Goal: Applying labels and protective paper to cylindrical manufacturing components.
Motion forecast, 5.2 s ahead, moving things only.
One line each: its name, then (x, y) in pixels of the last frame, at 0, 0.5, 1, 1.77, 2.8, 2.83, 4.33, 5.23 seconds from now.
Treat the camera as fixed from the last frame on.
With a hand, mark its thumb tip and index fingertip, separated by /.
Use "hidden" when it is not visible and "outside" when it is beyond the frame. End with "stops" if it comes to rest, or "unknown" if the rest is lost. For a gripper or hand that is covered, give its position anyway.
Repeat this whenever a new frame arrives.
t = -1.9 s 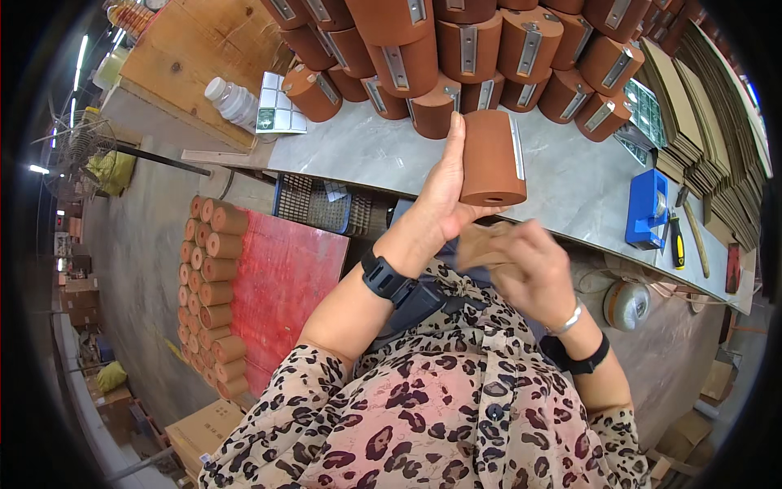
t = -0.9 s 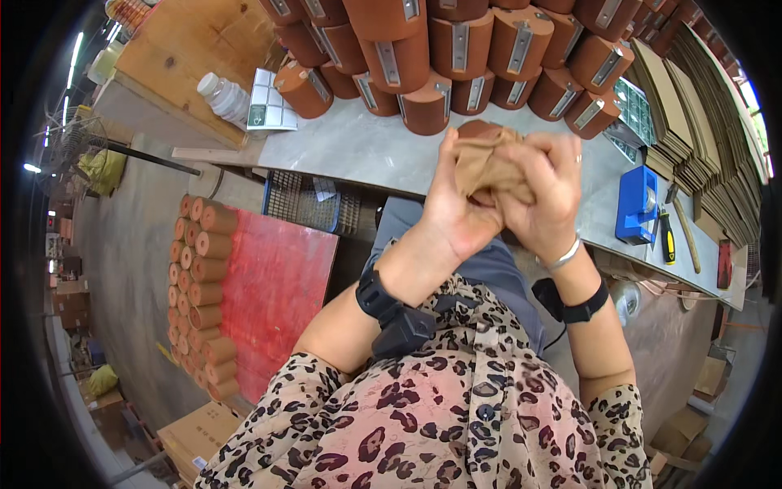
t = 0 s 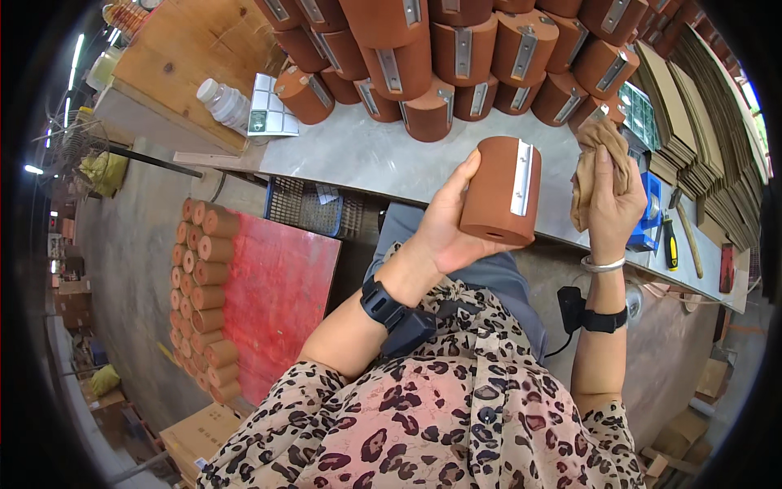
brown cylinder with metal strips: (501, 189) (501, 226) (492, 198) (511, 188) (514, 184) (513, 182) (517, 170) (517, 170)
tan wiping cloth: (596, 169) (574, 153) (595, 191) (592, 204) stops
white label backing sheet: (272, 109) (272, 109) (272, 109) (272, 109) (272, 109) (272, 109) (265, 146) (356, 213)
green sticker label: (258, 121) (258, 121) (258, 121) (258, 121) (258, 121) (258, 121) (254, 142) hidden
left hand: (469, 146)/(526, 166) (464, 165)/(531, 192) (452, 147)/(522, 172) (462, 151)/(486, 142) (485, 168)/(510, 164) (486, 170)/(508, 164) (280, 152)/(279, 152) (407, 247)/(402, 239)
right hand: (595, 148)/(597, 135) (565, 151)/(571, 138) (590, 199)/(623, 177) (538, 195)/(541, 170) (562, 189)/(541, 179) (565, 189)/(543, 179) (550, 201)/(577, 168) (427, 238)/(419, 225)

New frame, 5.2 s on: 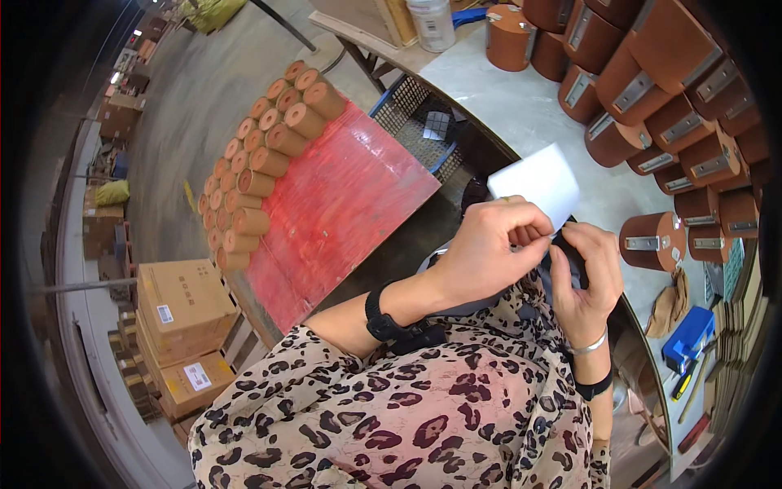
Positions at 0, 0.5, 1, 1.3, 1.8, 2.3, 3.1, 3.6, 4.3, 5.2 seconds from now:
white label backing sheet: (535, 186) (529, 208) (516, 209) (513, 243) (505, 258) (497, 239) (464, 233) (463, 235) hidden hidden
green sticker label: hidden hidden hidden hidden hidden hidden hidden hidden (531, 212) (495, 223)
left hand: (545, 243)/(546, 234) (545, 241)/(550, 228) (533, 234)/(535, 224) (529, 235)/(532, 226) (532, 231)/(533, 225) (520, 221)/(518, 216) (478, 214)/(480, 208) (473, 214)/(475, 208) (404, 132)/(406, 132) (511, 194)/(509, 215)
right hand: (563, 247)/(570, 233) (559, 239)/(563, 226) (548, 232)/(553, 222) (545, 232)/(546, 222) (544, 228)/(545, 221) (532, 212)/(532, 211) (498, 206)/(495, 202) (491, 207)/(493, 206) (557, 226)/(558, 229) (527, 216)/(527, 216)

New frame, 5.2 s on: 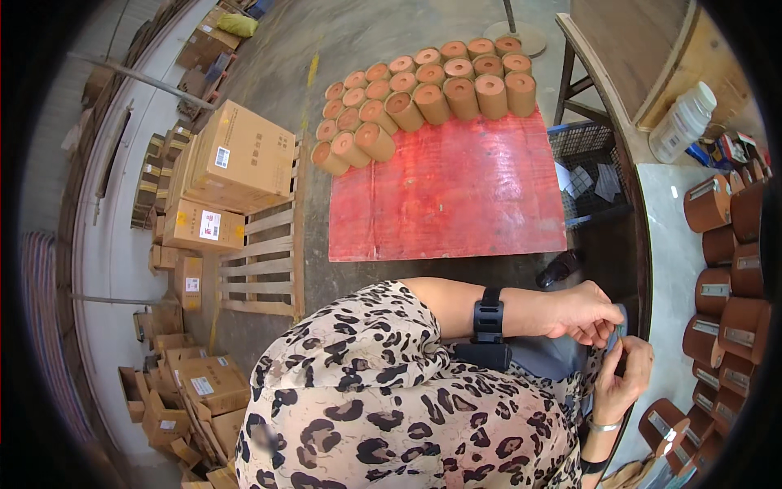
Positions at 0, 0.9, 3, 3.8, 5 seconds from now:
brown cylinder with metal strips: (663, 427) (663, 427) (621, 449) (621, 353) (646, 422)
green sticker label: (613, 339) (647, 441) (623, 451) (626, 349) hidden
left hand: (624, 316)/(610, 329) (638, 405)/(669, 374) (631, 456)/(639, 443) (629, 357)/(631, 350) (627, 435)/(670, 402)
right hand: (622, 342)/(622, 342) (642, 445)/(639, 446) (637, 457)/(636, 463) unknown

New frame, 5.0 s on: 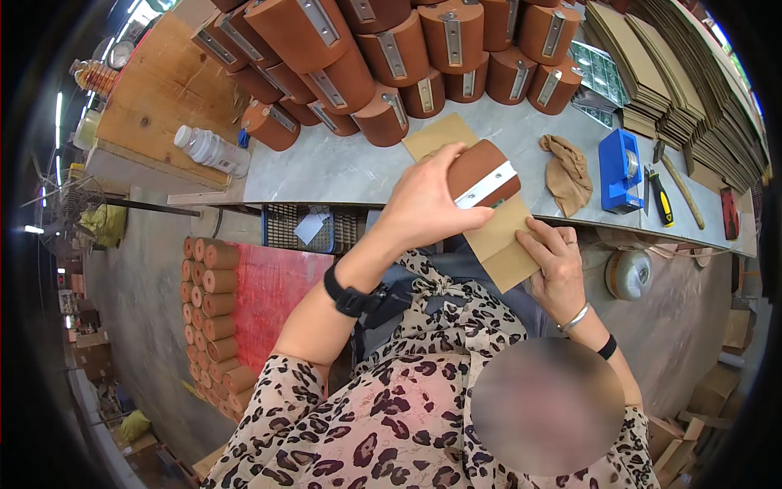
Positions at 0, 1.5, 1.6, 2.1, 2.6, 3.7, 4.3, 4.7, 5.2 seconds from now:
brown cylinder with metal strips: (481, 178) (484, 180) (484, 180) (477, 179) (476, 145) (484, 160) (479, 163) (477, 190) (478, 184)
kraft paper wrapping strip: (499, 238) (479, 181) (479, 181) (468, 167) (477, 147) (473, 182) (489, 163) (484, 190) (483, 183)
left hand: (484, 211)/(461, 146) (477, 172)/(474, 164) (476, 170)/(476, 166) (463, 151)/(465, 155) (453, 178)/(453, 168) (507, 197)/(469, 136) (474, 171)/(480, 136) (466, 208)/(491, 169) (482, 220)/(482, 174)
right hand: (541, 263)/(523, 234) (494, 155)/(501, 149) (494, 151)/(500, 143) (481, 209)/(474, 158) (443, 147)/(468, 133) (489, 118)/(492, 136) (504, 160)/(512, 133) (499, 194)/(503, 164) (496, 196)/(514, 175)

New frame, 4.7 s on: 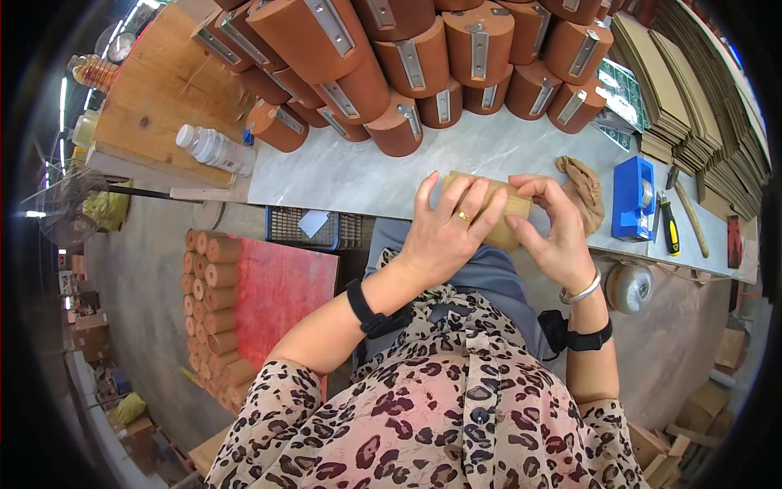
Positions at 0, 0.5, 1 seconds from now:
left hand: (476, 224)/(505, 191) (491, 241)/(496, 197) (453, 183)/(451, 202)
right hand: (512, 217)/(519, 186) (508, 218)/(528, 199) (511, 229)/(534, 216)

